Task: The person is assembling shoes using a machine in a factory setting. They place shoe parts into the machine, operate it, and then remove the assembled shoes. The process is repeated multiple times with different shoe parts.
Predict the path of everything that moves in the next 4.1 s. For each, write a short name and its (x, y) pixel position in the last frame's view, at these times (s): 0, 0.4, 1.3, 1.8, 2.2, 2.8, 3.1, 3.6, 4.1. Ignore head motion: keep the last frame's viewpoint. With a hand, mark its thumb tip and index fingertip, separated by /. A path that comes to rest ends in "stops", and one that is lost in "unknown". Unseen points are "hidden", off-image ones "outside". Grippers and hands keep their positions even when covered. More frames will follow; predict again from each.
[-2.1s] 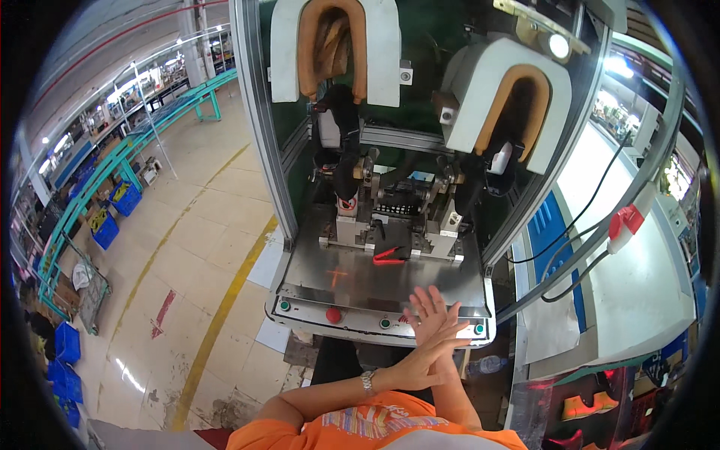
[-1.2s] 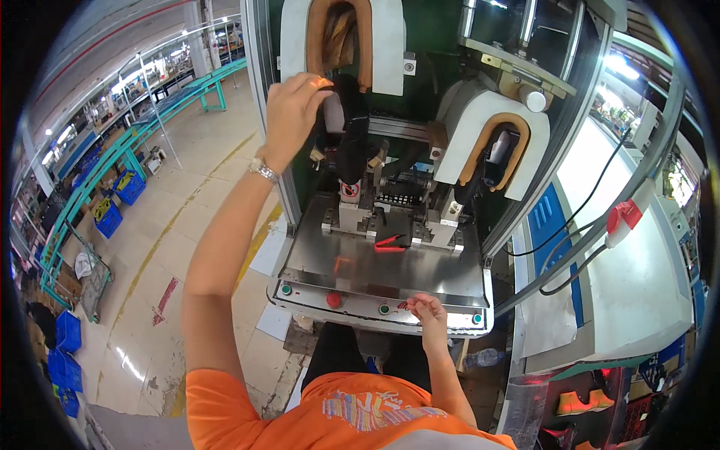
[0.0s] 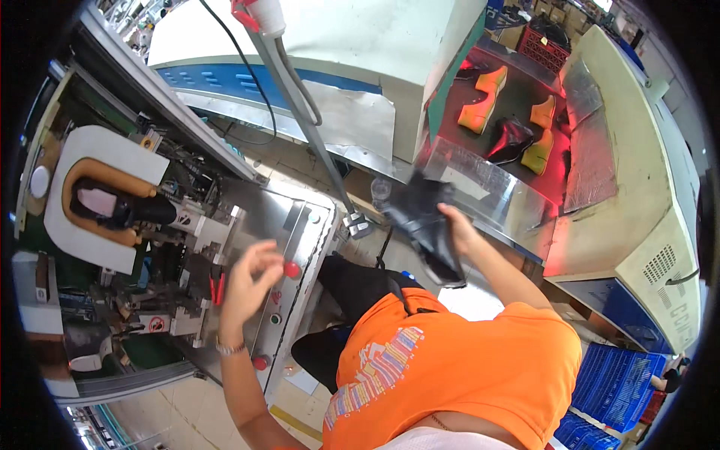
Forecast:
black leather boot upper: (425, 223) (471, 117) (458, 94) (458, 94) hidden hidden hidden hidden hidden
black leather boot upper: (510, 139) (510, 139) (505, 131) (447, 147) (168, 356) (166, 400) (124, 363) (101, 335) (104, 326)
left hand: (277, 268)/(274, 247) (274, 294)/(276, 284) (303, 296)/(307, 290) (398, 254)/(404, 241) (260, 286)/(253, 256) (186, 378)/(176, 361) (115, 379)/(112, 371) (93, 349)/(92, 343) (89, 337)/(90, 328)
right hand: (438, 204)/(422, 207) (488, 123)/(498, 143) (511, 128)/(513, 128) (494, 158)/(496, 152) (328, 274)/(290, 218) (162, 332)/(160, 331) (105, 323)/(105, 323) (85, 305)/(83, 303) (84, 290)/(80, 289)

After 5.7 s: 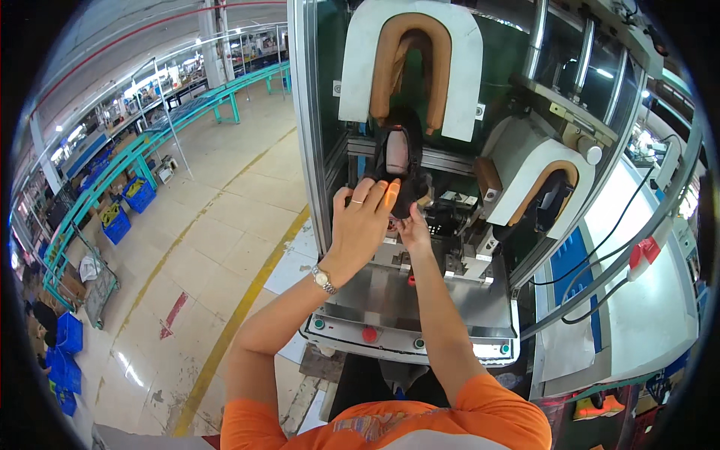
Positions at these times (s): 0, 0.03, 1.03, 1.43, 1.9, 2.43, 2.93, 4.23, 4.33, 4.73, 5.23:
black leather boot upper: (547, 205) (547, 205) (547, 205) (547, 205) (547, 205) (547, 205) (547, 205) (547, 205) (543, 227) (546, 315) (504, 359)
left hand: (382, 210)/(393, 184) (383, 210)/(396, 184) (386, 219)/(393, 190) (392, 230)/(401, 195) (407, 227)/(409, 185) (396, 225)/(406, 187) (343, 275)/(333, 252) (359, 321)/(359, 317) (378, 323)/(378, 318) (498, 392)/(499, 352) (502, 355)/(508, 351)
right hand: (414, 203)/(407, 202) (414, 203)/(407, 202) (403, 213)/(402, 217) (400, 217)/(400, 222) (400, 213)/(400, 217) (401, 213)/(402, 219) (435, 256)/(430, 253) (577, 259)/(590, 241) (582, 245)/(587, 232) (587, 327)/(596, 311) (551, 378)/(572, 359)

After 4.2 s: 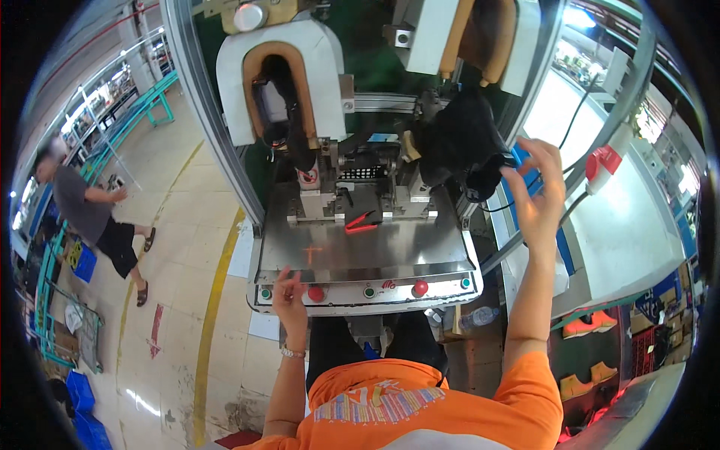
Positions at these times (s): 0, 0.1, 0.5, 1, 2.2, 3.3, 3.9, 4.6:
black leather boot upper: (464, 143) (463, 144) (478, 243) (458, 297) (609, 359) (608, 336) stops
left hand: (299, 285)/(296, 280) (315, 282)/(313, 277) (451, 338)/(434, 293) (452, 294)/(460, 288) (432, 348)/(433, 347) (419, 337)/(416, 334) (417, 339)/(415, 336) (421, 341)/(419, 339)
right hand: (511, 173)/(522, 150) (514, 156)/(515, 139) (536, 252)/(542, 229) (512, 316)/(535, 290) (616, 357)/(613, 367) (499, 288)/(502, 286) (468, 268)/(473, 267) (469, 271)/(475, 269)

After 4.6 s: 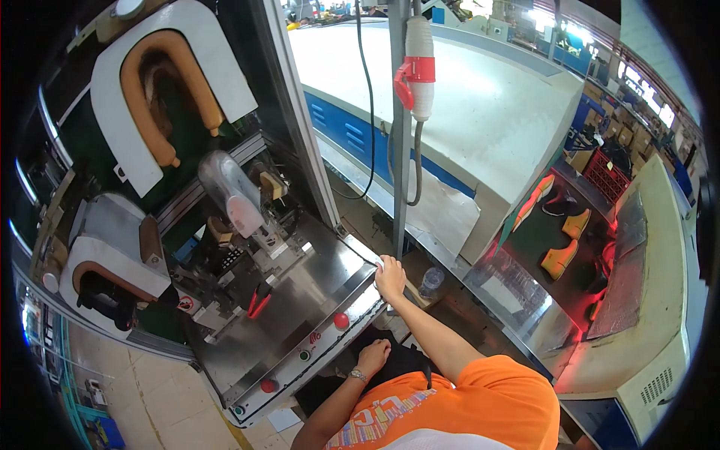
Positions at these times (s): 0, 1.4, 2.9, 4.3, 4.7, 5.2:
black leather boot upper: (116, 301) (116, 301) (116, 301) (116, 301) (116, 301) (106, 313)
left hand: (389, 349)/(387, 348) (384, 346)/(385, 345) (397, 344)/(389, 344) (336, 368)/(341, 366) (266, 389)/(273, 385) (230, 399)/(235, 391)
right hand: (379, 265)/(382, 258) (369, 271)/(375, 260) (387, 262)/(388, 250) (217, 233)/(210, 227) (100, 300)/(86, 291) (72, 271)/(64, 269)

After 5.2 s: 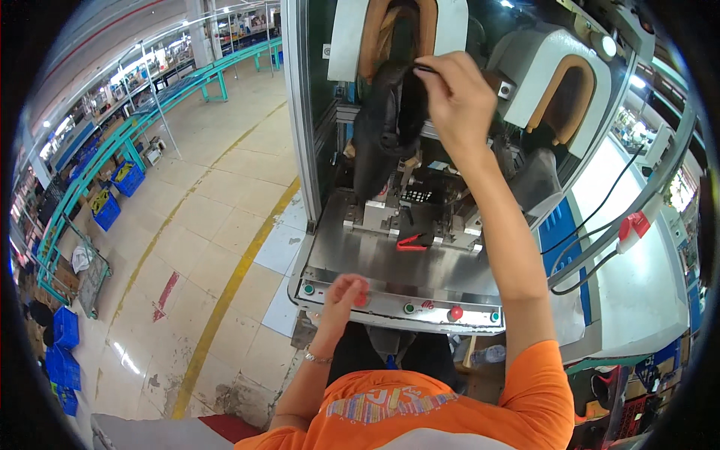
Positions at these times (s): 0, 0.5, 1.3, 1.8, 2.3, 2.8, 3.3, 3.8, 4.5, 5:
black leather boot upper: (388, 126) (489, 285) (524, 400) (587, 377) stops
left hand: (353, 280)/(360, 279) (468, 288)/(472, 268) (507, 376)/(509, 380) (479, 345)/(483, 342) (476, 330)/(491, 317) (481, 332)/(491, 311) (482, 332)/(492, 314) stops
right hand: (425, 77)/(425, 67) (555, 234)/(563, 219) (552, 409)/(552, 405) (587, 387)/(586, 387) (502, 308)/(501, 312) (496, 309)/(492, 312) (499, 310)/(496, 315) stops

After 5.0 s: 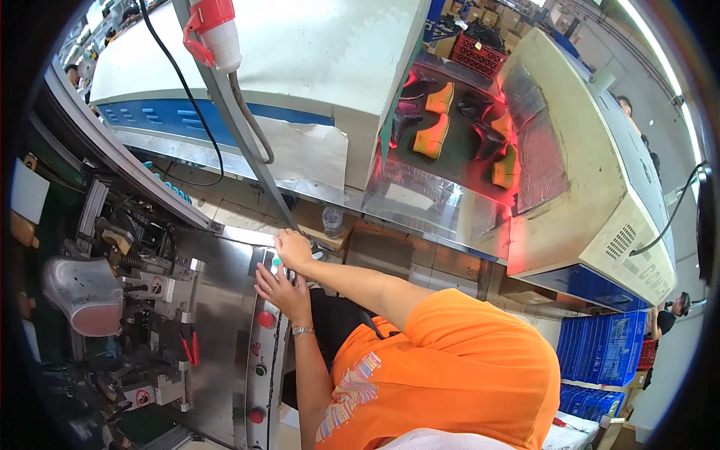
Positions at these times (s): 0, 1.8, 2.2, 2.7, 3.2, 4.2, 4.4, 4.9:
left hand: (296, 273)/(279, 263) (298, 272)/(282, 263) (300, 273)/(284, 263) (301, 270)/(287, 260) (299, 265)/(282, 256) (301, 275)/(278, 268) (300, 283)/(276, 276) (295, 296)/(277, 293)
right hand: (276, 238)/(281, 238) (280, 235)/(285, 234) (283, 235)/(285, 232) (287, 229)/(287, 226) (284, 217)/(288, 215) (283, 207)/(293, 209) (287, 216)/(293, 217) (283, 236)/(287, 236)

